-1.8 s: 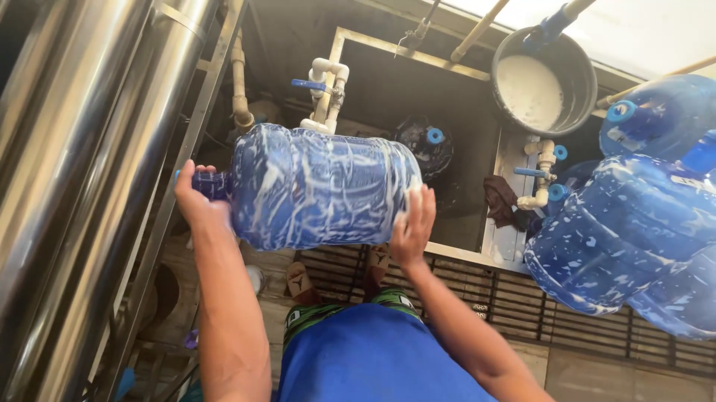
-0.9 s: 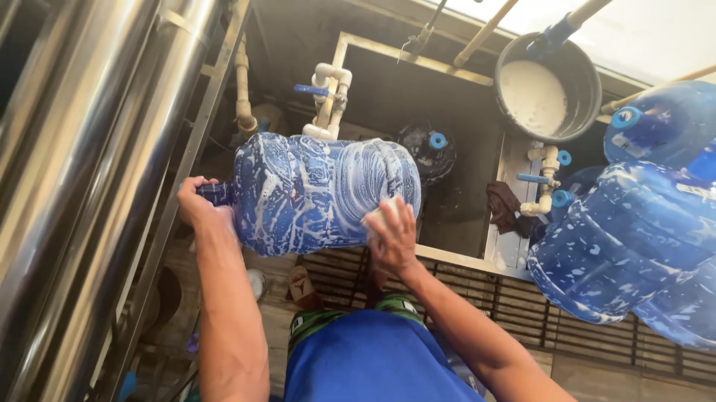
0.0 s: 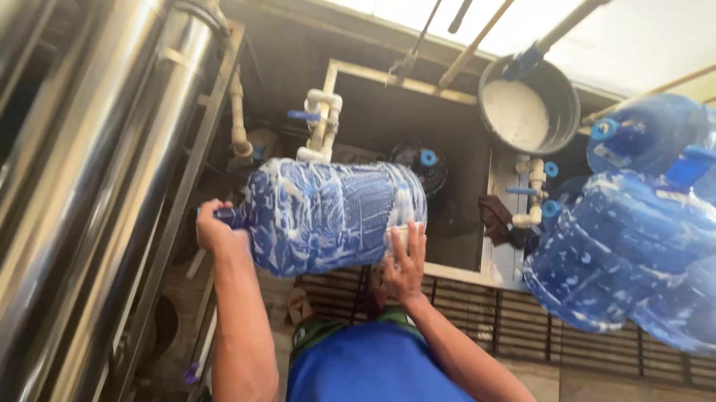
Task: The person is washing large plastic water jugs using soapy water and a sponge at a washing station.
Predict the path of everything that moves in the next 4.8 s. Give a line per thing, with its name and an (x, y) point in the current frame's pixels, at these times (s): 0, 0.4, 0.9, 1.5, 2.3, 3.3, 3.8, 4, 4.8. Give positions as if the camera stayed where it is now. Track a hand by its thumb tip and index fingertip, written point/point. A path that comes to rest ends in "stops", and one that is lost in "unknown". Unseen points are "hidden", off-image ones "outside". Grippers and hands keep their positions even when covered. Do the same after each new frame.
large blue plastic water jug: (332, 214) (329, 213) (330, 222) (328, 213) (325, 212) (315, 215) (297, 220) (289, 220) (277, 217)
soapy white sponge: (403, 234) (377, 155) (406, 237) (395, 172) (384, 159) (397, 178) (376, 164) (378, 176) (384, 222)
left hand: (211, 200)/(212, 204) (215, 206)/(213, 208) (208, 210)/(210, 215) (212, 208)/(214, 210) (210, 210)/(212, 212) (189, 218)/(193, 216) (173, 201)/(174, 206) (174, 202)/(179, 205) (179, 200)/(191, 203)
right hand: (392, 246)/(394, 222) (375, 156)/(370, 153) (392, 252)/(397, 228) (393, 183)/(392, 164) (383, 158)/(380, 151) (401, 191)/(395, 170) (381, 160)/(371, 152) (386, 180)/(374, 179) (381, 211)/(373, 203)

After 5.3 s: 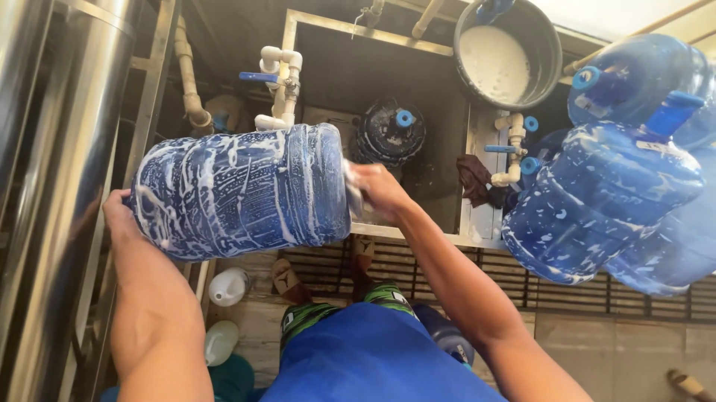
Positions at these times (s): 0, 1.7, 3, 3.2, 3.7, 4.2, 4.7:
large blue plastic water jug: (239, 192) outside outside outside outside stops
soapy white sponge: (352, 188) (461, 179) (378, 193) (383, 189) (391, 180) (545, 50) (569, 30)
small blue pipe nozzle: (492, 9) (492, 9) (492, 9) (492, 9) (492, 9) (492, 9) outside
left hand: (126, 185)/(141, 184) outside outside outside outside (404, 38)/(403, 27) outside
right hand: (349, 180)/(335, 182) (468, 165)/(457, 158) (391, 186)/(382, 179) (397, 181)/(384, 177) (409, 171)/(389, 169) (559, 71)/(543, 65) outside

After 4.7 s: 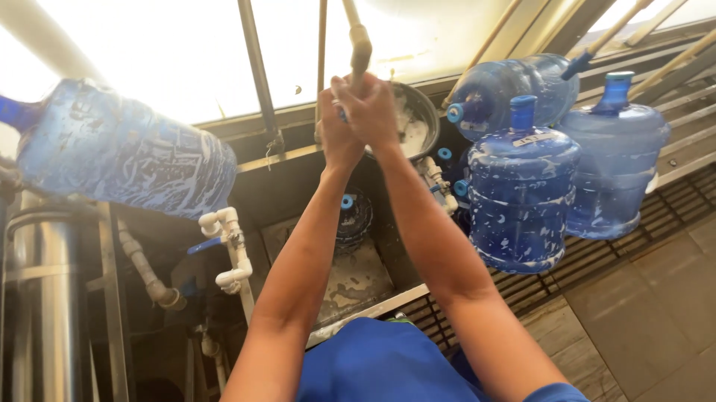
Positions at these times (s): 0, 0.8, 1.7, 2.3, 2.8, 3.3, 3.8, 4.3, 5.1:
left hand: (366, 102)/(346, 88) (364, 113)/(356, 99) (344, 115)/(332, 107) (335, 113)/(326, 105) (336, 92)/(337, 102) (322, 95)/(329, 107) (328, 93)/(339, 92) (346, 109)/(341, 100) (324, 106)/(332, 106)
right hand: (333, 83)/(337, 85) (338, 40)/(334, 76) (317, 42)/(323, 83) (307, 46)/(308, 85) (323, 46)/(319, 82) (314, 47)/(315, 75) (321, 50)/(319, 76) (325, 60)/(324, 87) (332, 100)/(335, 113)

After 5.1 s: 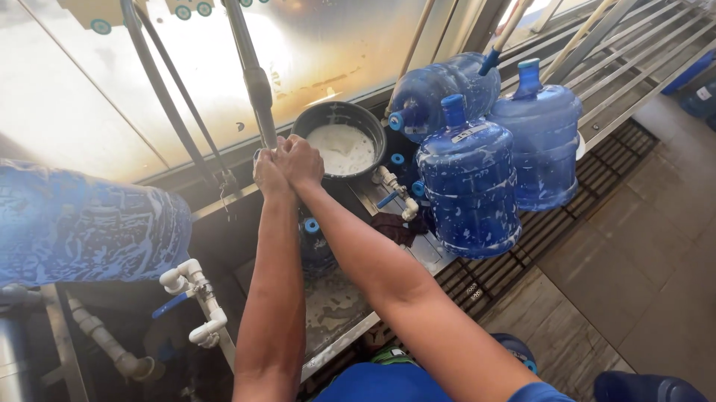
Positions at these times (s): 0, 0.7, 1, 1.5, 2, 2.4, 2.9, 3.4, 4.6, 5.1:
left hand: (269, 150)/(277, 148) (284, 113)/(277, 121) (295, 168)/(294, 160) (292, 189)/(287, 183) (297, 145)/(301, 150) (290, 120)/(289, 125) (279, 153)/(280, 156) (293, 188)/(288, 171) (294, 219)/(291, 186) (323, 204)/(316, 198)
right hand: (274, 143)/(281, 154) (306, 153)/(272, 169) (298, 148)/(273, 163) (276, 174)/(273, 191) (338, 153)/(311, 146) (313, 159)/(287, 177) (303, 193)/(278, 207) (273, 187)/(266, 184) (274, 190)/(276, 217) (288, 210)/(281, 220)

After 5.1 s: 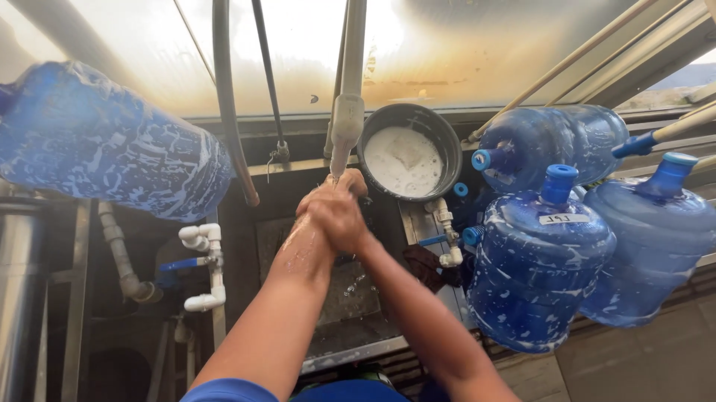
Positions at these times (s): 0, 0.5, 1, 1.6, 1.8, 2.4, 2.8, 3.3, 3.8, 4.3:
left hand: (362, 197)/(358, 187) (353, 158)/(355, 156) (372, 168)/(381, 179) (424, 278)/(446, 261) (413, 248)/(422, 233) (372, 156)/(373, 143) (437, 226)/(426, 244) (429, 290)/(439, 270) (359, 183)/(359, 168) (348, 161)/(358, 154)
right hand: (314, 209)/(304, 212) (338, 156)/(337, 155) (308, 132)/(312, 143) (305, 161)/(313, 163) (304, 168)/(314, 169) (299, 162)/(308, 164) (298, 172)/(311, 179) (301, 187)/(311, 189) (379, 167)/(378, 152) (342, 161)/(335, 162)

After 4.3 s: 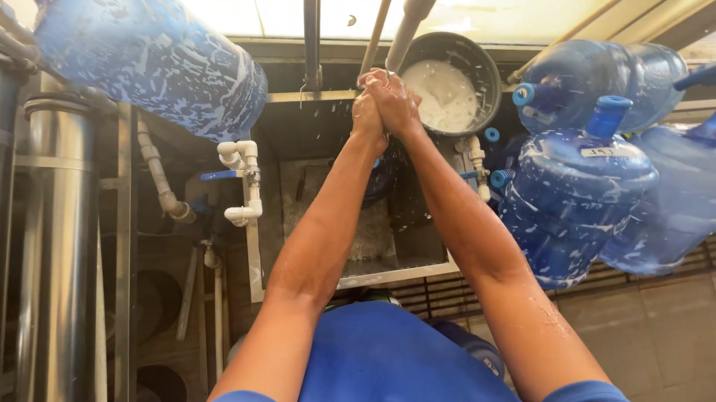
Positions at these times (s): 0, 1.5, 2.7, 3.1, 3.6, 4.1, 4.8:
small blue pipe nozzle: hidden hidden (452, 222) (453, 245) (457, 238) stops
blue water jug with cap and label: (378, 179) (378, 179) (378, 179) (378, 179) (362, 179) (361, 174) (366, 165)
left hand: (376, 85)/(386, 80) (339, 97)/(357, 103) (372, 150)/(374, 156) (373, 160)/(375, 161) (371, 169)/(367, 155) (368, 178)/(363, 160) (366, 143)/(356, 129)
right hand: (372, 80)/(363, 84) (356, 102)/(346, 96) (451, 222)/(454, 215) (454, 238)/(467, 233) (465, 252)/(472, 254) (467, 292)/(469, 298) (483, 238)/(483, 242)

